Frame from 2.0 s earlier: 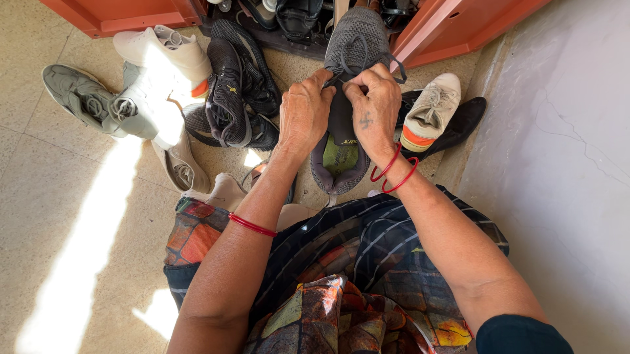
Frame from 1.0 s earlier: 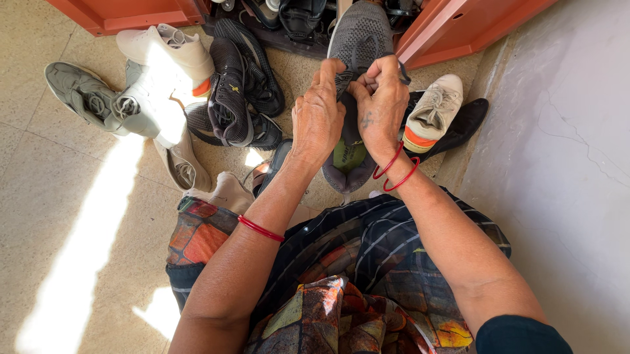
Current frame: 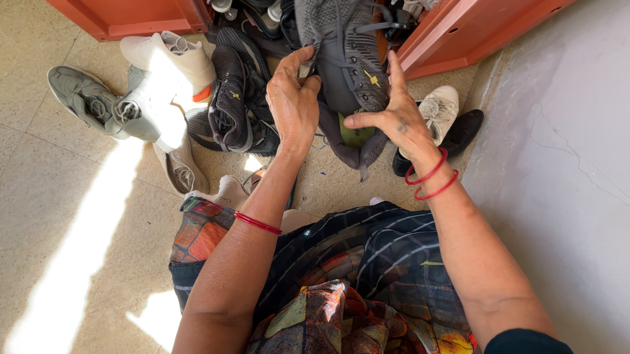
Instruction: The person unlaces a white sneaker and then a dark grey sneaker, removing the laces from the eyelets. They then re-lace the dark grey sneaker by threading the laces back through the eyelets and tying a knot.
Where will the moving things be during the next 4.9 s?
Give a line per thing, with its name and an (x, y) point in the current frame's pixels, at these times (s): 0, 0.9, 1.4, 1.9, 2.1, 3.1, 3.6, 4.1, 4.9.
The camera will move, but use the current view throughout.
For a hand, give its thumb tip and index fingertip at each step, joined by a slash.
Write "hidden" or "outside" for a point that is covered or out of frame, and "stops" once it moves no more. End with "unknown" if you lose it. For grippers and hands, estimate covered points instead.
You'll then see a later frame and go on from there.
dark grey knit sneaker with green insole: (346, 71) (378, 55) (370, 57) (364, 56) (377, 49) (376, 49) (381, 48) (370, 56) (363, 58)
dark grey shoelace: (337, 44) (292, 29) (315, 59) (306, 32) (312, 44) (315, 48) (311, 49) stops
left hand: (314, 82)/(307, 51) (239, 42)/(240, 34) (318, 51)/(313, 49) (317, 50)/(307, 47) (293, 63)/(287, 66) (297, 66)/(289, 59) (290, 65)/(284, 67) (325, 49)/(318, 47) (305, 50)/(299, 36)
right hand: (348, 127)/(392, 52) (384, 78)/(417, 29) (376, 82)/(415, 24) (372, 85)/(406, 23) (388, 73)/(421, 19) (386, 75)/(419, 22) (393, 70)/(426, 20) (382, 82)/(416, 23) (383, 84)/(411, 27)

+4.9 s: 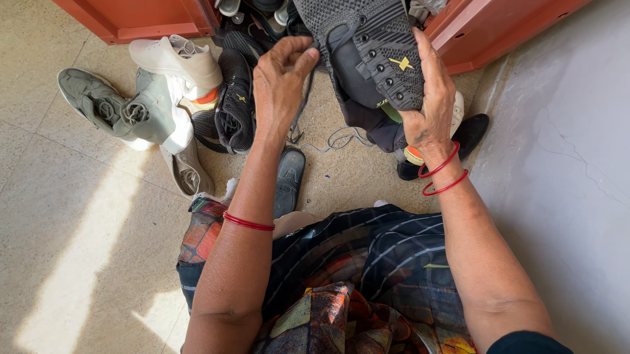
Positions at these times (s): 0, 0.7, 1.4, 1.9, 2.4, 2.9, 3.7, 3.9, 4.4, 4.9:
dark grey knit sneaker with green insole: (370, 61) (358, 67) (352, 68) (328, 92) (348, 114) (349, 124) (346, 137) (345, 133) (350, 123) (357, 108)
dark grey shoelace: (315, 51) (334, 55) (322, 69) (326, 87) (337, 73) (332, 53) (319, 48) (324, 50) (342, 98) (368, 90)
left hand: (313, 52)/(306, 39) (345, 59)/(333, 27) (322, 43)/(329, 51) (314, 57)/(351, 70) (335, 65)/(345, 53) (326, 66)/(343, 10) (273, 27)/(333, 31) (287, 35)/(318, 32) (315, 81)/(332, 63) (356, 86)/(348, 84)
right hand: (389, 87)/(419, 31) (366, 96)/(394, 40) (360, 100)/(392, 44) (372, 105)/(354, 78) (376, 103)/(364, 95) (368, 116)/(356, 113) (359, 126)/(347, 119) (363, 121)/(349, 114) (372, 108)/(373, 98) (381, 103)/(391, 91)

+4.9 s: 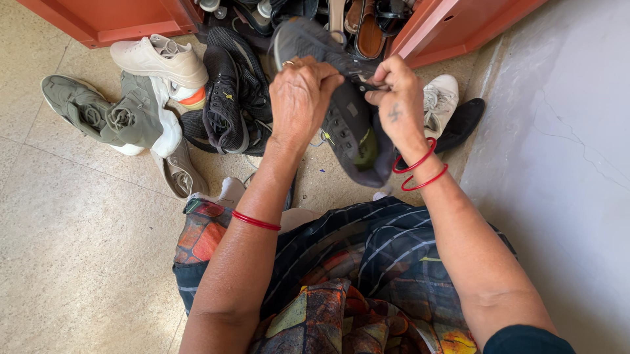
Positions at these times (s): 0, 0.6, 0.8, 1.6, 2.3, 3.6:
dark grey knit sneaker with green insole: (344, 100) (342, 97) (343, 97) (340, 97) (331, 120) (329, 125)
dark grey shoelace: (352, 81) (341, 70) (338, 73) (336, 79) (318, 73) (316, 74)
left hand: (340, 77)/(332, 75) (340, 83)/(334, 84) (341, 82)/(336, 78) (341, 86)/(333, 73) (305, 51)/(299, 42) (288, 53)/(295, 44)
right hand: (368, 94)/(377, 81) (366, 96)/(369, 75) (366, 94)/(368, 73) (358, 96)/(368, 76) (360, 99)/(355, 90) (358, 105)/(351, 95)

